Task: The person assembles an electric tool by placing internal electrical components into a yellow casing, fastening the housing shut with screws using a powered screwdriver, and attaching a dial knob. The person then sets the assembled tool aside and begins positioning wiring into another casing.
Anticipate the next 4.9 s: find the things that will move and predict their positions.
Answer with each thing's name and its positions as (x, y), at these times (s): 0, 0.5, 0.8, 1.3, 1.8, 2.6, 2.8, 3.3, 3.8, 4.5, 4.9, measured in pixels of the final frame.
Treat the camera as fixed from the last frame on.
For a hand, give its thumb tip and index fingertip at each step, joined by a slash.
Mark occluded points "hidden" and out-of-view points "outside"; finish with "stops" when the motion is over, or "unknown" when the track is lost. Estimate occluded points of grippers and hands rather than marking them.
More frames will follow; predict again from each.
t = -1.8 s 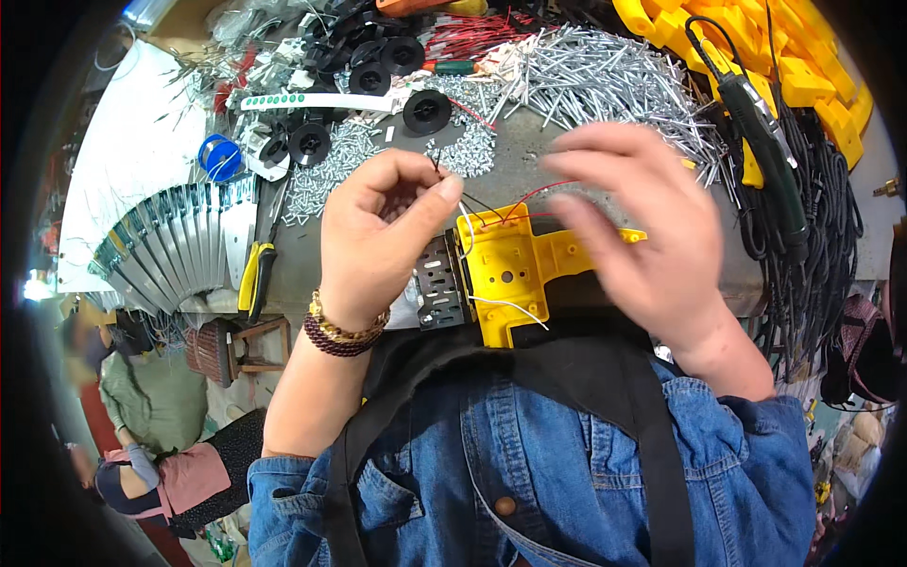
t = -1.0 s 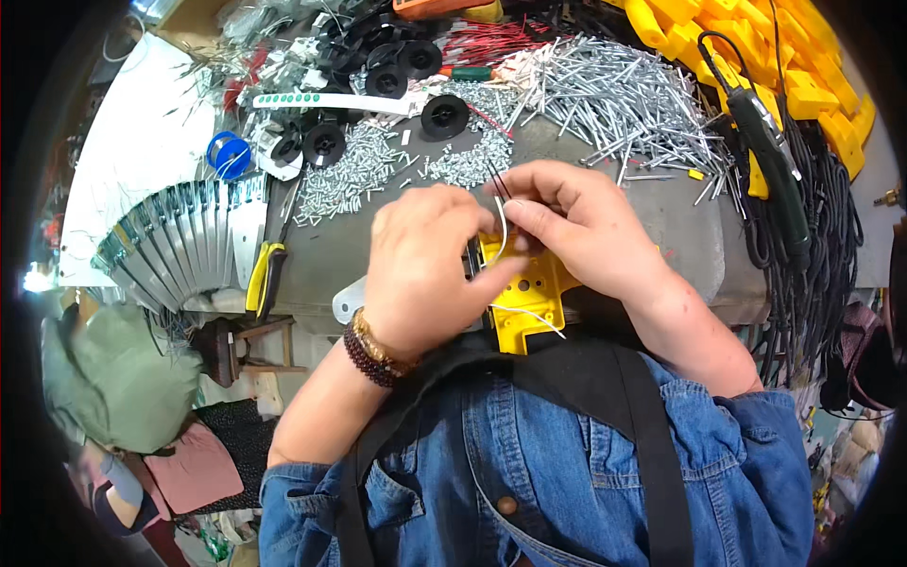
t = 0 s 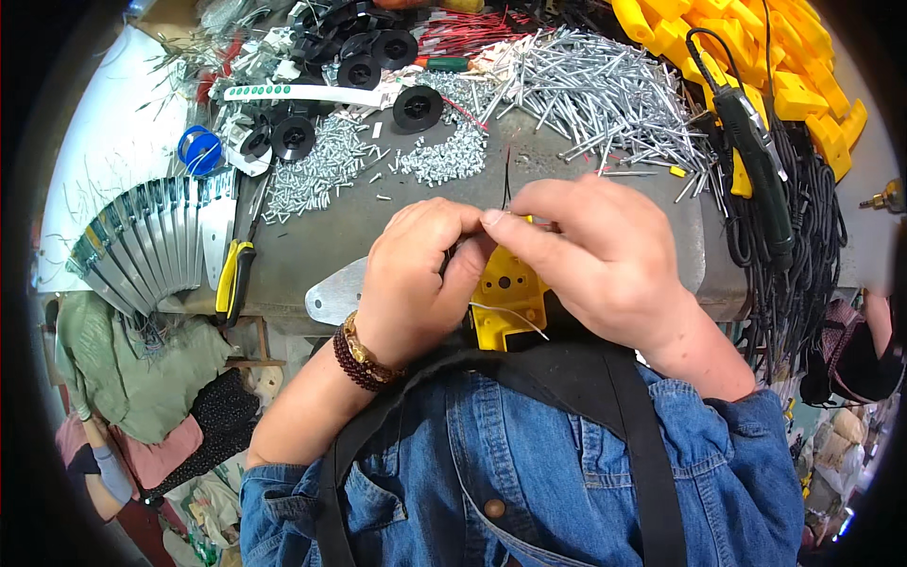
yellow tool casing with metal plate and wires: (505, 282) (505, 285) (502, 274) (500, 260) (497, 280) (496, 279) (495, 278) (495, 281) (493, 282) (504, 292) (509, 287)
left hand: (483, 242)/(480, 232) (492, 245)/(486, 242) (493, 227)/(485, 228) (489, 217)/(483, 215) (460, 213)/(453, 202) (466, 227)/(461, 211) (465, 226)/(462, 206) (467, 221)/(465, 208) (473, 239)/(478, 216) (504, 278)/(498, 267) (513, 260)/(505, 245)
right hand: (540, 239)/(530, 208) (513, 240)/(529, 232) (511, 223)/(528, 216) (534, 174)/(540, 166) (527, 210)/(524, 178) (484, 234)/(479, 225) (487, 231)/(479, 224) (492, 237)/(486, 226) (531, 253)/(526, 235) (546, 273)/(548, 261) (537, 259)/(541, 261)

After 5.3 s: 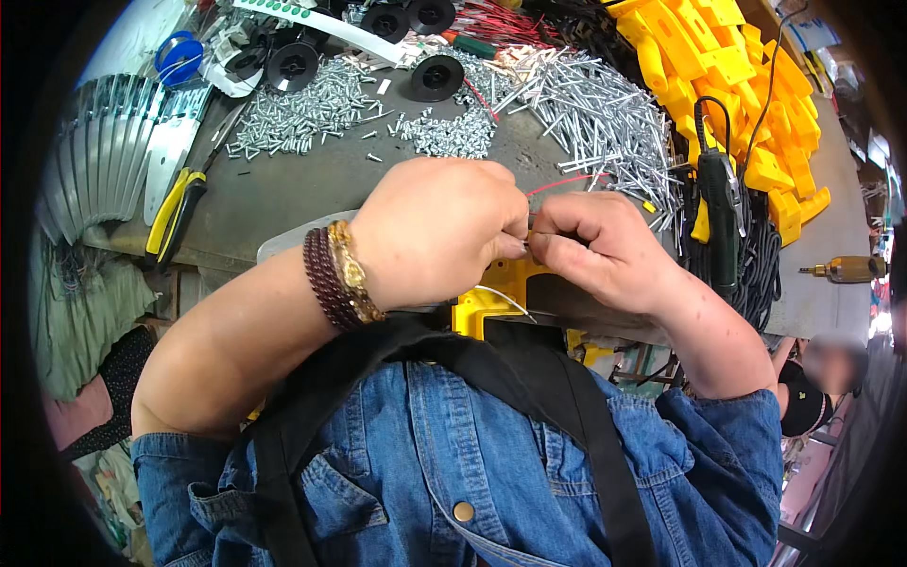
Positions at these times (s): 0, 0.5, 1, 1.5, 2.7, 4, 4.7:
yellow tool casing with metal plate and wires: (490, 275) (497, 277) (504, 278) (467, 258) (449, 260) (458, 260) (459, 259)
small white wire sleeve: hidden hidden hidden hidden (491, 183) (488, 203) (485, 200)
left hand: (505, 252)/(503, 235) (505, 240)/(493, 230) (514, 246)/(502, 233) (474, 202)/(470, 193) (465, 201)/(454, 188) (466, 206)/(457, 198) (462, 204)/(462, 194)
right hand: (544, 251)/(543, 247) (534, 235)/(540, 224) (533, 240)/(535, 263) (536, 91)/(541, 84) (508, 188)/(500, 174) (502, 201)/(509, 204) (501, 192)/(514, 214)

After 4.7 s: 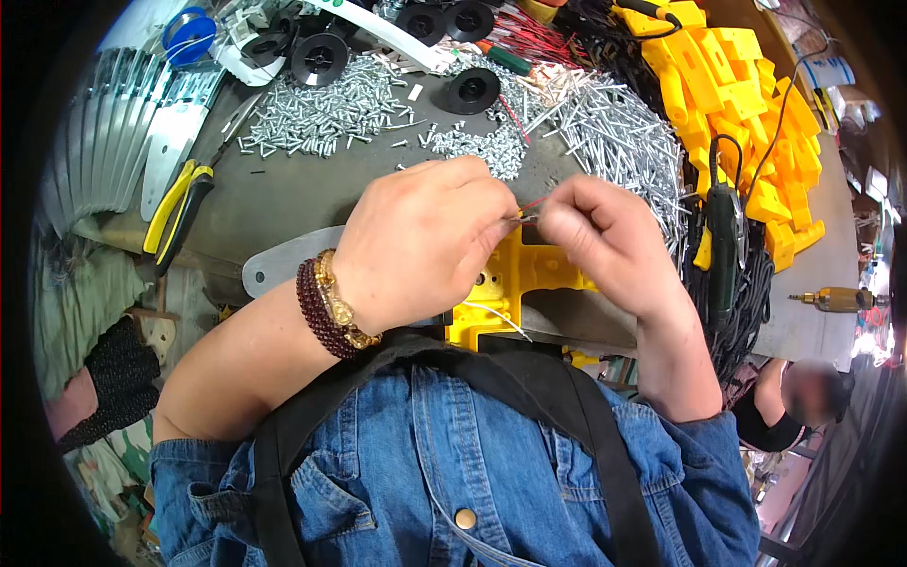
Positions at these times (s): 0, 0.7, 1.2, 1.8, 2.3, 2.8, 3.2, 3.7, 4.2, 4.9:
yellow tool casing with metal plate and wires: (488, 278) (467, 253) (453, 237) (458, 235) (465, 224) (466, 256) (479, 253) (488, 260) (445, 254) (421, 229)
small white wire sleeve: (516, 220) (502, 200) (502, 200) (502, 200) (502, 200) hidden hidden hidden hidden hidden
left hand: (497, 225)/(498, 214) (385, 308)/(411, 172) (456, 163)/(445, 146) (433, 176)/(418, 160) (464, 277)/(471, 263) (472, 248)/(484, 234) (476, 238)/(484, 224) (482, 239)/(493, 227) (461, 238)/(470, 226) (376, 298)/(387, 170)
right hand: (534, 214)/(541, 235) (545, 220)/(563, 192) (550, 204)/(559, 192) (528, 209)/(533, 200) (537, 287)/(529, 264) (529, 256)/(520, 239) (520, 235)/(533, 227) (548, 199)/(544, 248) (483, 237)/(503, 231) (726, 239)/(739, 246)

